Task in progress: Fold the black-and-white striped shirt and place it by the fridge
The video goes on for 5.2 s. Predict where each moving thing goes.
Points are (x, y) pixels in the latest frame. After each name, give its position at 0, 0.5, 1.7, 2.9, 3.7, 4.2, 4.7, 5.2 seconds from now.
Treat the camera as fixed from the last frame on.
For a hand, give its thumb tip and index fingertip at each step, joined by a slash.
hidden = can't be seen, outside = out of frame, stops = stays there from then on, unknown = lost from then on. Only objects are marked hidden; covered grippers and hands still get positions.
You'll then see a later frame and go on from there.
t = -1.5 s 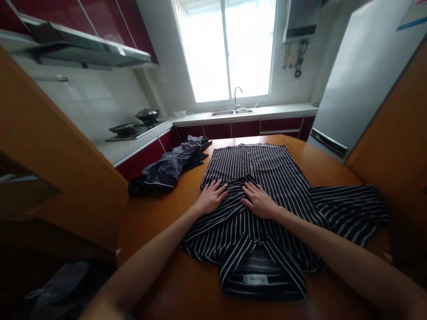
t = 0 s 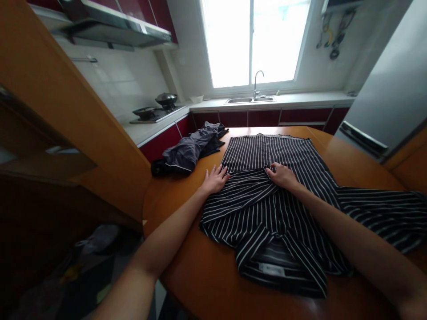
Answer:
black-and-white striped shirt: (275, 194) (274, 194) (273, 195) (271, 192) (270, 190) (271, 191) (272, 189) (268, 187)
left hand: (230, 175)/(227, 167) (229, 173)/(225, 166) (246, 188)/(257, 188) (258, 215)/(269, 199) (257, 210)/(269, 197) (258, 211)/(269, 197) (257, 209)/(269, 198) (281, 187)/(293, 180)
right hand: (267, 169)/(270, 166) (269, 166)/(267, 159) (257, 177)/(255, 169) (314, 159)/(310, 153) outside/(416, 214) (360, 184)/(363, 165) (327, 173)/(318, 167) (337, 170)/(331, 168)

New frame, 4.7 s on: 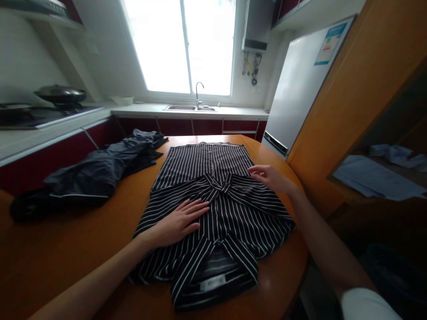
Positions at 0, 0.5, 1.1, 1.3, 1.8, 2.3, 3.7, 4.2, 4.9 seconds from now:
left hand: (199, 226)/(211, 210) (221, 195)/(231, 187) (223, 173)/(231, 171) (215, 183)/(225, 178) (216, 178)/(221, 179) (220, 180)/(224, 178) (228, 188)/(231, 180) (228, 188)/(231, 180) (221, 170)/(226, 169)
right hand: (252, 176)/(246, 172) (262, 171)/(259, 170) (260, 167)/(256, 166) (254, 170)/(250, 169) (253, 177)/(251, 175) (252, 180)/(253, 176) (249, 184)/(253, 176) (256, 188)/(254, 178) (265, 187)/(262, 178)

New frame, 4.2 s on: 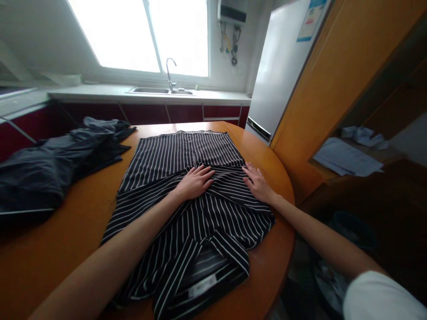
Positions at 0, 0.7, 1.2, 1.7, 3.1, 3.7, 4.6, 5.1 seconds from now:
black-and-white striped shirt: (193, 193) (197, 193) (200, 194) (203, 195) (200, 195) (202, 193) (200, 195) (197, 195)
left hand: (213, 181)/(216, 172) (203, 162)/(209, 160) (141, 176)/(148, 171) unknown
right hand: (243, 178)/(240, 168) (252, 176)/(248, 167) (236, 172)/(236, 165) (254, 162)/(254, 156) (244, 167)/(244, 161) (245, 167)/(243, 164) (239, 162)/(237, 158) (201, 200)/(195, 183)

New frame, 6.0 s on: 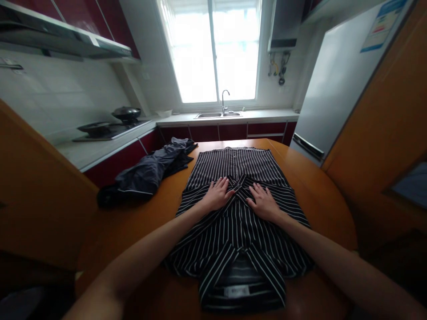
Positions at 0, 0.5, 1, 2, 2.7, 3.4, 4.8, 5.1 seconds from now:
left hand: (233, 191)/(231, 181) (212, 197)/(211, 188) (201, 194)/(200, 186) (202, 194)/(203, 185) (221, 218)/(229, 203) (223, 246)/(237, 227) (213, 279)/(223, 271) (215, 232)/(201, 238)
right hand: (247, 199)/(249, 188) (248, 197)/(249, 187) (273, 188)/(276, 181) unknown

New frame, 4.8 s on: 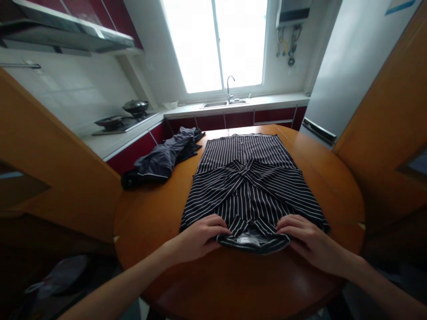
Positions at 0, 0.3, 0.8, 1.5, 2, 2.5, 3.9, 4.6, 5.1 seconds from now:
black-and-white striped shirt: (246, 182) (245, 177) (245, 173) (246, 174) (244, 173) (241, 175) (247, 176) (244, 170) (244, 171)
left hand: (225, 240)/(234, 236) (226, 205)/(213, 210) (228, 197)/(226, 196) (251, 230)/(258, 204) (249, 235)/(257, 207) (250, 234)/(257, 207) (214, 213)/(220, 193) (265, 199)/(264, 195) (265, 193)/(267, 191)
right hand: (286, 240)/(276, 238) (277, 202)/(273, 202) (272, 197)/(268, 189) (254, 218)/(247, 197) (259, 227)/(253, 200) (287, 222)/(284, 197) (290, 206)/(282, 193) (270, 181)/(272, 188) (271, 177)/(273, 189)

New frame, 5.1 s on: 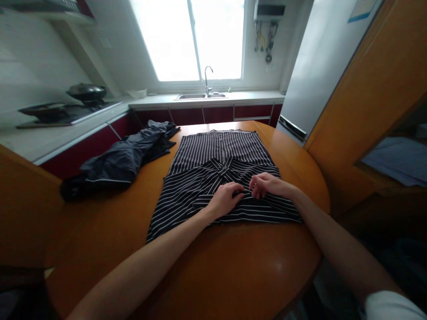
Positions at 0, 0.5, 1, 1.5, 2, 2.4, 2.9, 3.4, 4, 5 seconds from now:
left hand: (244, 194)/(246, 191) (246, 198)/(250, 190) (244, 198)/(251, 189) (258, 226)/(264, 199) (257, 220)/(260, 197) (240, 189)/(240, 178) (228, 178)/(230, 172) (226, 182)/(223, 172) unknown
right hand: (249, 177)/(251, 189) (255, 175)/(255, 180) (257, 206)/(265, 200) (256, 174)/(258, 180) (252, 179)/(244, 176) (251, 180)/(245, 177) (252, 180)/(245, 175) (251, 179)/(243, 174) (239, 201)/(237, 183) (233, 200)/(230, 184)

